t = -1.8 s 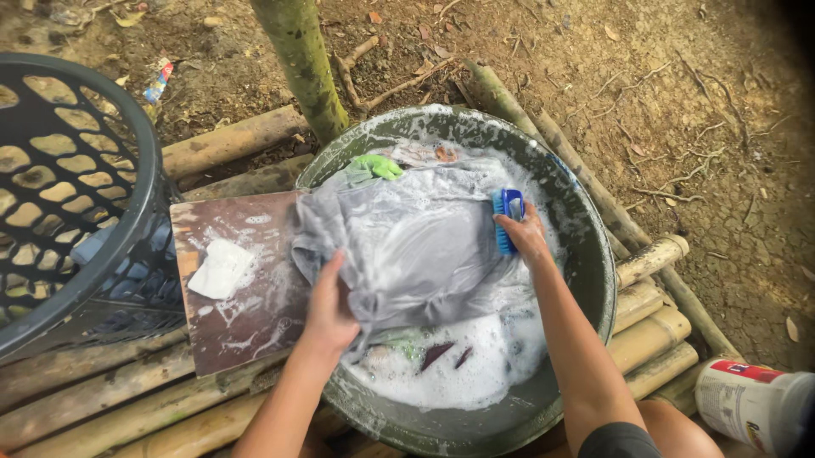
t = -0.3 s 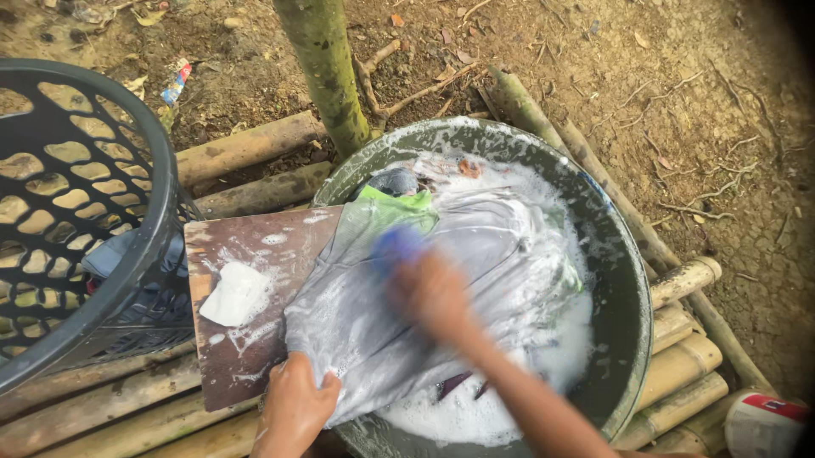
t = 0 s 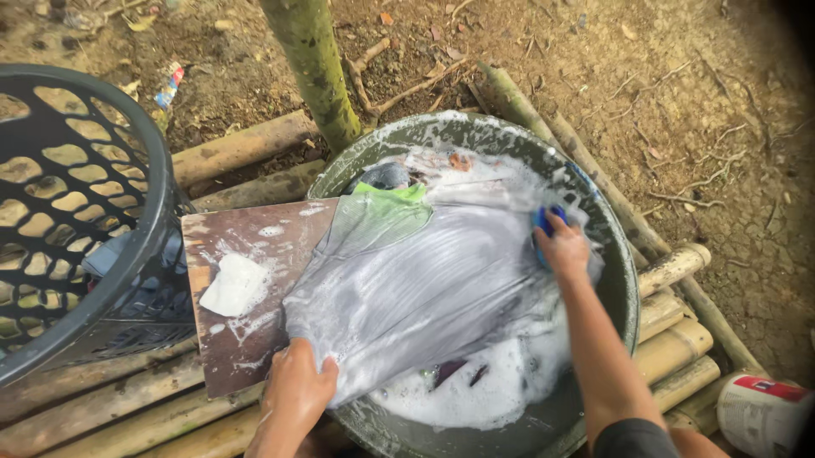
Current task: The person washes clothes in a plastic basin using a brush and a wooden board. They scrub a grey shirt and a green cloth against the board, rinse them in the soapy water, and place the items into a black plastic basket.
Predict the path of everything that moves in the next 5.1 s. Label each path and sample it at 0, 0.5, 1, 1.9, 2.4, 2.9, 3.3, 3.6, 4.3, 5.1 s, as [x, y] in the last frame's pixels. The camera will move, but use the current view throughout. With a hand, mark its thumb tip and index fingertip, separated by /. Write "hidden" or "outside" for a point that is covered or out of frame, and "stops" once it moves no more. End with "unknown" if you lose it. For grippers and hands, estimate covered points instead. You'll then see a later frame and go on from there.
blue scrub brush: [549, 229] [531, 225] [580, 241] [543, 249] [543, 253] [540, 246] [525, 282] [485, 287] [517, 301] [656, 107]
grey garment with green trim: [414, 280] [518, 358] [514, 306] [471, 338] [461, 332] [474, 339] [477, 363] [444, 366] [427, 345] [496, 294]
left hand: [331, 360]/[307, 359] [491, 439]/[470, 393] [516, 280]/[518, 230] [501, 259]/[503, 257] [498, 257]/[501, 253] [506, 269]/[510, 263] [430, 250]/[446, 245] [438, 311]/[429, 309] [371, 319]/[368, 289] [375, 283]/[375, 297]
right hand: [525, 230]/[539, 217] [528, 228]/[536, 231] [568, 240]/[566, 242] [536, 246]/[531, 246] [553, 249]/[525, 247] [564, 243]/[516, 235] [537, 278]/[498, 267] [513, 293]/[457, 262] [541, 301]/[505, 283] [640, 122]/[648, 109]

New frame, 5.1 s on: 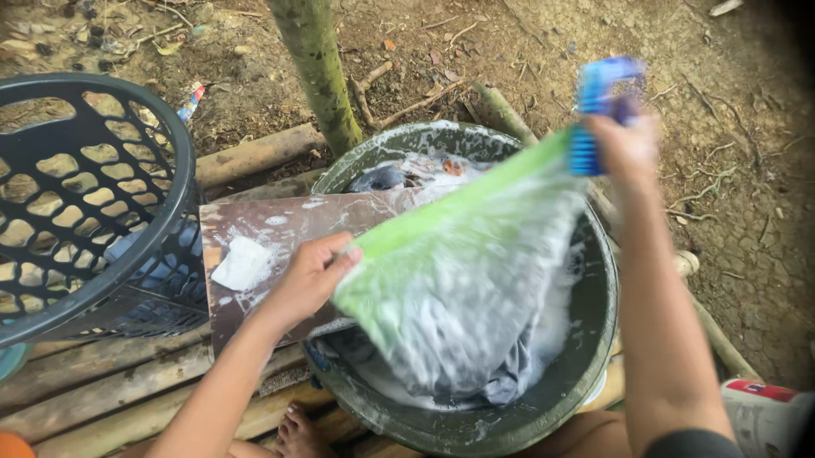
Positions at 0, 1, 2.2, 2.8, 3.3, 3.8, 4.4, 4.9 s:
blue scrub brush: [604, 112] [505, 202] [358, 287] [433, 228] [666, 210] [741, 234] [431, 160] [380, 238]
grey garment with green trim: [469, 274] [424, 279] [447, 265] [457, 283] [503, 281] [530, 286] [428, 279] [440, 276]
left hand: [360, 259]/[361, 273] [313, 294]/[302, 287] [309, 280]/[300, 277] [406, 239]/[404, 239] [436, 296]/[439, 280] [423, 276]/[417, 267] [334, 241]/[328, 234] [317, 275]/[308, 271]
right hand: [591, 125]/[598, 115] [474, 215]/[483, 204] [391, 289]/[395, 266] [452, 219]/[436, 184] [694, 203]/[654, 185] [769, 222]/[739, 202] [427, 197]/[432, 176] [405, 259]/[408, 253]

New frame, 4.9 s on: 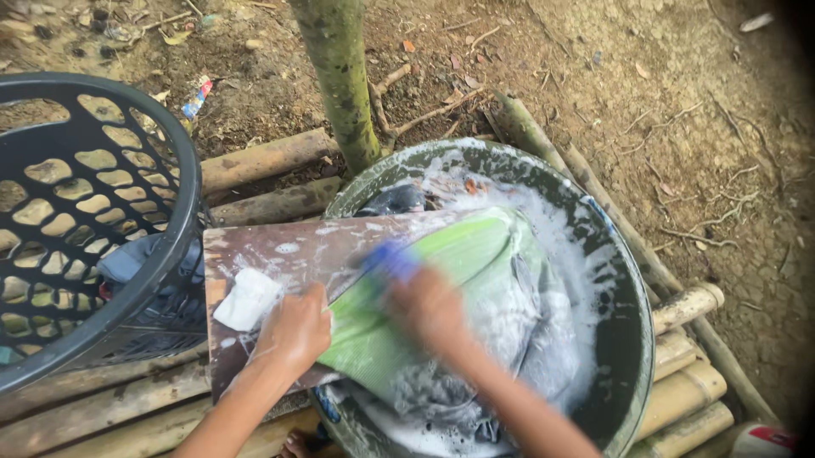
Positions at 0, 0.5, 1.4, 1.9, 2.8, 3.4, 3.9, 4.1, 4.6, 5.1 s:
blue scrub brush: [390, 262] [358, 316] [447, 241] [520, 233] [412, 220] [407, 279] [447, 267] [475, 254] [420, 257] [419, 271]
grey garment with green trim: [458, 312] [456, 303] [436, 308] [460, 309] [448, 280] [438, 272] [429, 275] [430, 285] [437, 279] [441, 274]
left hand: [324, 310]/[314, 305] [319, 312]/[308, 308] [317, 310]/[309, 305] [379, 326]/[372, 319] [341, 289]/[336, 263] [339, 320]/[322, 286] stops
right hand: [416, 286]/[420, 279] [399, 326]/[390, 307] [435, 272]/[447, 263] [518, 226]/[540, 211] [427, 257]/[412, 236] [431, 285]/[433, 267] [451, 296]/[449, 280] [455, 274]/[459, 253] [415, 285]/[414, 267] [418, 302]/[419, 284]

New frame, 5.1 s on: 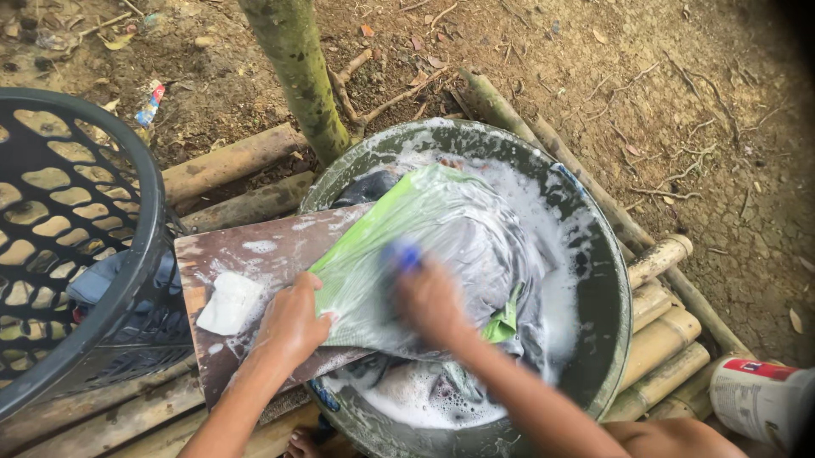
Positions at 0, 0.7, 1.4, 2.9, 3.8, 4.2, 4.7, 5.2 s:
blue scrub brush: [405, 260] [451, 194] [628, 223] [340, 284] [373, 289] [421, 220] [368, 275] [397, 304]
grey garment with green trim: [427, 261] [435, 283] [501, 290] [460, 276] [452, 286] [434, 298] [448, 282] [454, 283]
left hand: [331, 314]/[312, 282] [354, 243]/[362, 236] [504, 266]/[503, 262] [319, 303]/[311, 299] [314, 317]/[308, 312] [316, 316]/[307, 309] stops
right hand: [407, 290]/[406, 272] [470, 193]/[445, 179] [655, 239]/[614, 195] [379, 284]/[370, 259] [404, 291]/[401, 279] [420, 255]/[421, 246] [383, 309]/[382, 292] [413, 330]/[413, 320]

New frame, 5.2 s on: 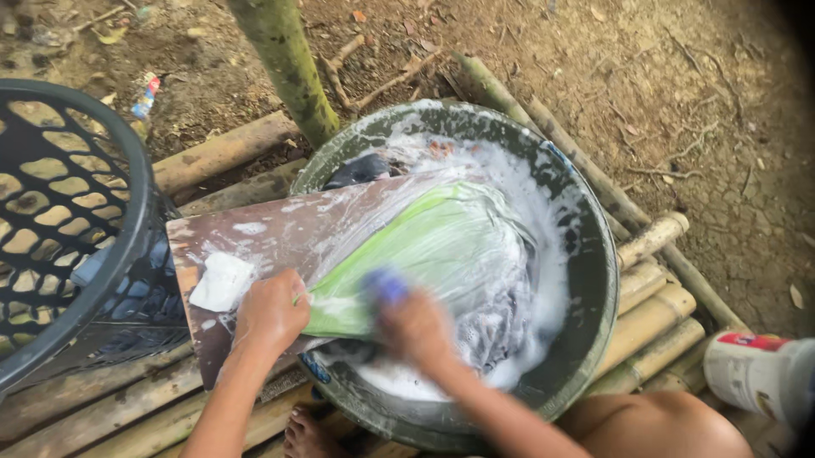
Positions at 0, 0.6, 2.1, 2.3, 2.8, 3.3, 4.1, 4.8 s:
blue scrub brush: [386, 290] [484, 227] [633, 98] [425, 167] [381, 243] [362, 266] [516, 204] [504, 217]
grey garment with green trim: [439, 267] [462, 304] [470, 255] [427, 275] [433, 277] [437, 269] [422, 269] [439, 290]
left hand: [300, 297]/[294, 290] [434, 258]/[429, 257] [371, 222]/[365, 229] [322, 257]/[316, 249] [313, 296]/[304, 294] [313, 297]/[304, 293] [311, 286]/[302, 283] [368, 268]/[364, 267]
right hand: [402, 315]/[402, 306] [504, 224]/[479, 193] [621, 112]/[651, 80] [424, 204]/[428, 188] [424, 247]/[421, 237] [403, 270]/[397, 253] [484, 220]/[491, 212] [510, 219]/[519, 191]

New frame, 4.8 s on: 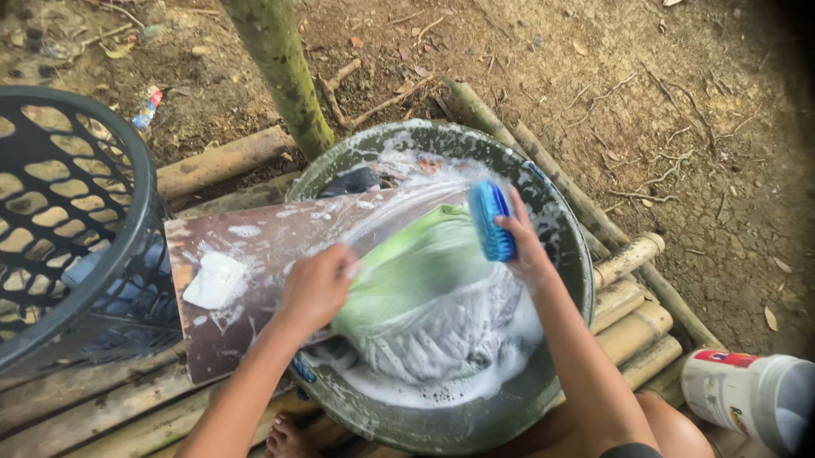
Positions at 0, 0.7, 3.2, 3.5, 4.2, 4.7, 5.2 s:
blue scrub brush: [492, 221] [728, 198] [446, 225] [465, 222] [528, 177] stops
grey garment with green trim: [427, 290] [528, 261] [388, 287] [393, 281] [427, 254] [422, 288] [434, 319]
left hand: [357, 265]/[354, 265] [432, 300]/[419, 281] [282, 282]/[274, 277] [287, 284]/[278, 277] [381, 195]/[401, 193] [449, 245]/[459, 246] [444, 369]/[441, 333]
right hand: [497, 223]/[506, 197] [740, 202]/[704, 164] [443, 258]/[448, 249] [458, 250]/[461, 238] [479, 253]/[471, 215] [421, 278]/[441, 255] [466, 343]/[453, 309]

